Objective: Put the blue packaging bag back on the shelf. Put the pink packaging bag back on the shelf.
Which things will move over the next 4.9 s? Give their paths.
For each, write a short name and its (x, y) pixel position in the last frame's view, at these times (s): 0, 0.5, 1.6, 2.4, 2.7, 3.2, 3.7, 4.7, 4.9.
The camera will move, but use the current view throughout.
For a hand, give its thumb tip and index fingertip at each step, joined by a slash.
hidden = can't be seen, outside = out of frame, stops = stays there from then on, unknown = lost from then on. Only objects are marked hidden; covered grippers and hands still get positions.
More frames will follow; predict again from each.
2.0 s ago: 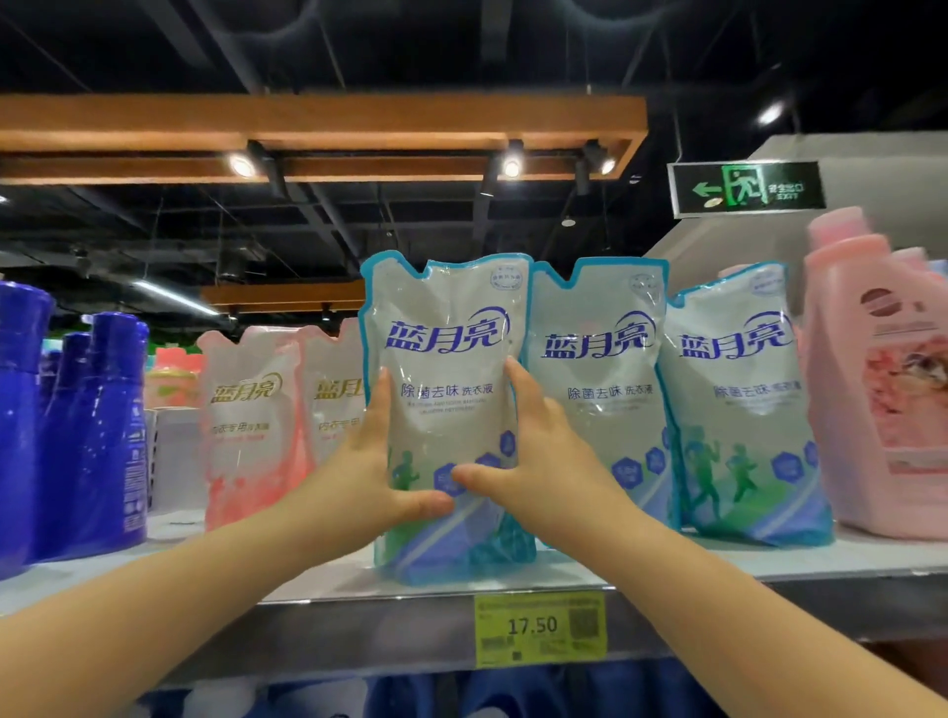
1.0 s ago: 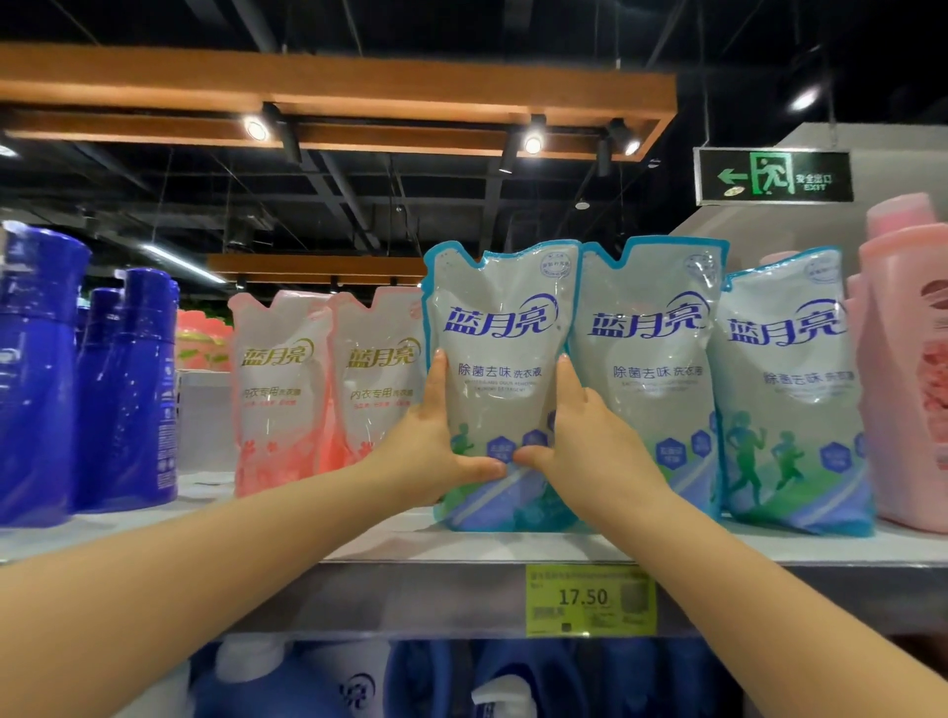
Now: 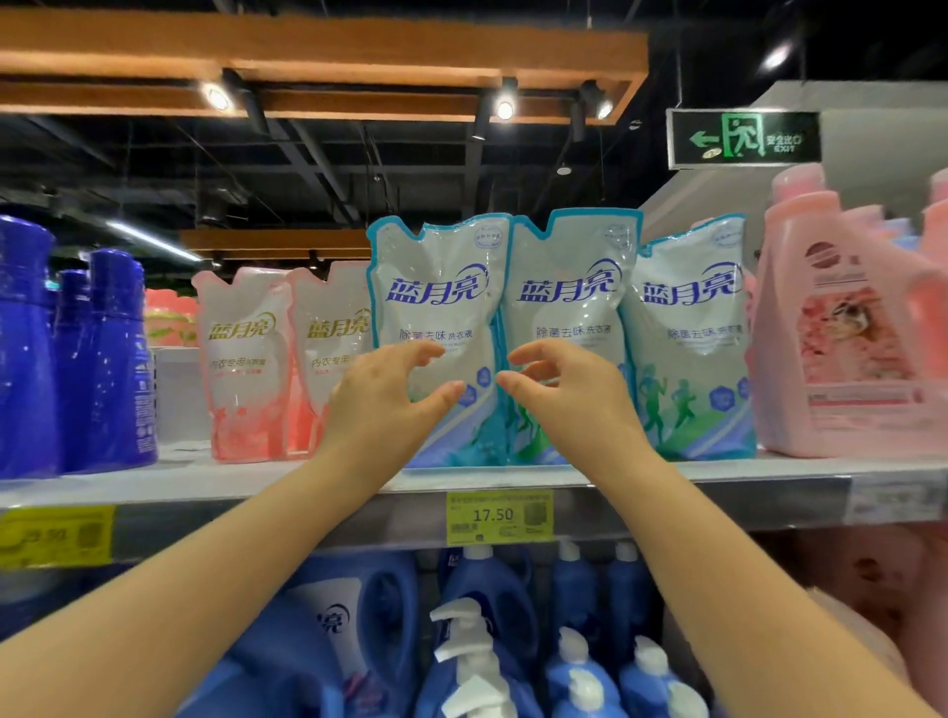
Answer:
left hand: (457, 378)/(440, 342) (451, 436)/(393, 371) (441, 410)/(394, 355) (510, 444)/(483, 392) outside/(828, 682) unknown
right hand: (499, 366)/(504, 359) (501, 440)/(504, 418) (509, 442)/(499, 446) (612, 398)/(600, 379) outside unknown

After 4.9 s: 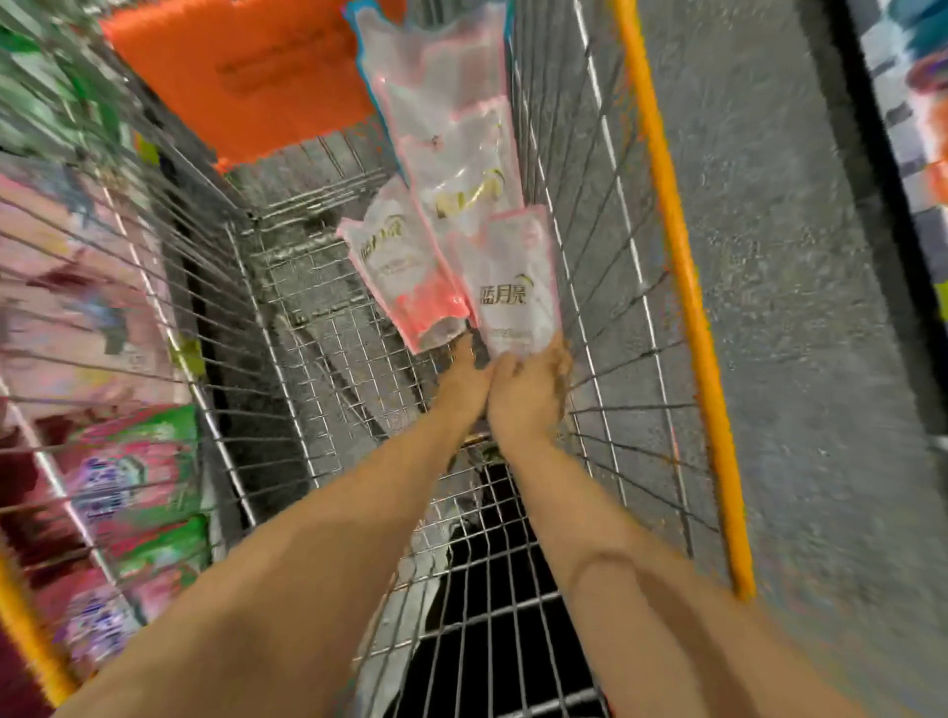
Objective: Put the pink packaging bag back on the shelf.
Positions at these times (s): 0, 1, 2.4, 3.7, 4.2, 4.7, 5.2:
pink detergent pouch: (512, 296) (493, 330) hidden hidden hidden hidden hidden
left hand: (519, 348)/(482, 328) (480, 352)/(503, 357) unknown
right hand: (516, 356)/(559, 329) (467, 366)/(521, 371) unknown

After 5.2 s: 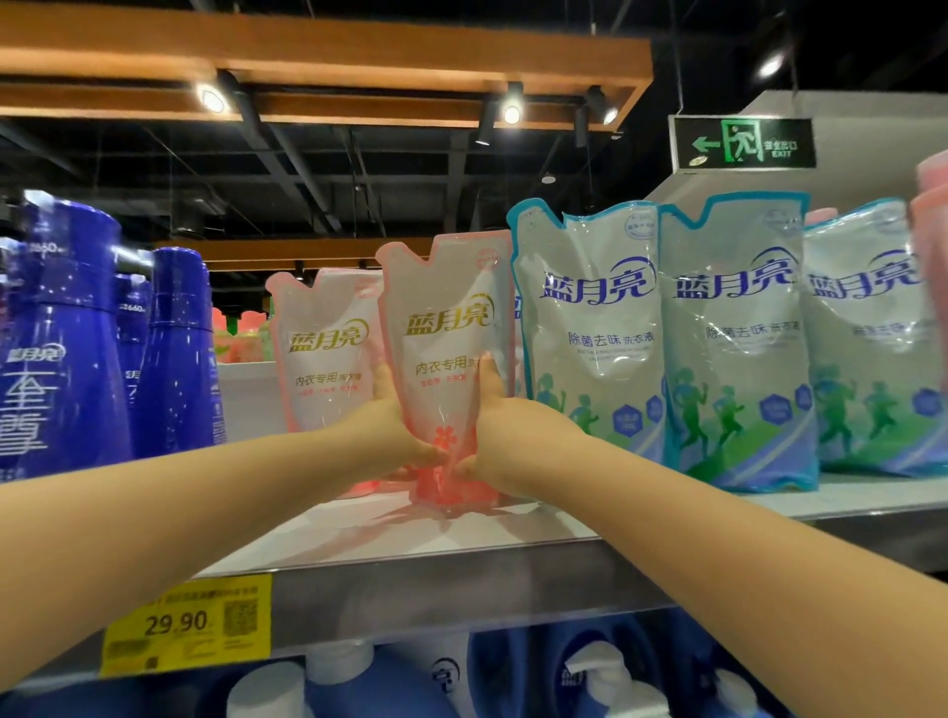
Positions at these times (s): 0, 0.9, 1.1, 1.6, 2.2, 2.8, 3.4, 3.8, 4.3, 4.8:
left hand: (449, 458)/(386, 357) (441, 378)/(431, 359) (514, 383)/(519, 386) unknown
right hand: (468, 456)/(482, 343) (462, 428)/(497, 370) (550, 438)/(566, 371) unknown

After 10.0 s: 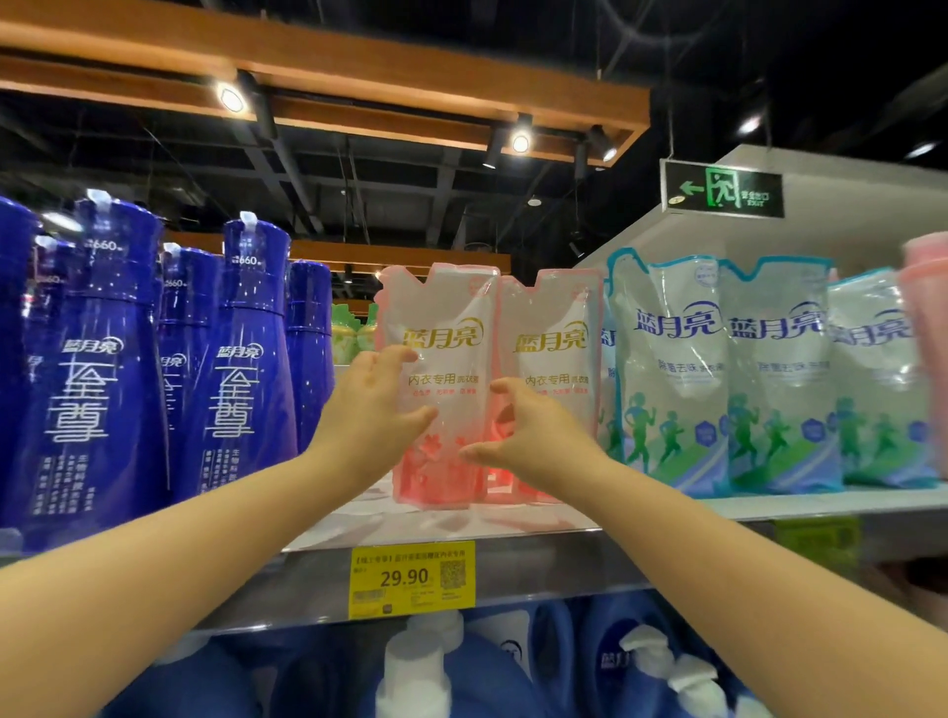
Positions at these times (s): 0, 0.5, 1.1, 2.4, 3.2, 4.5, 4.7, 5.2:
left hand: (437, 399)/(420, 344) (768, 437)/(803, 445) unknown
right hand: (451, 448)/(486, 374) (748, 451)/(753, 435) unknown

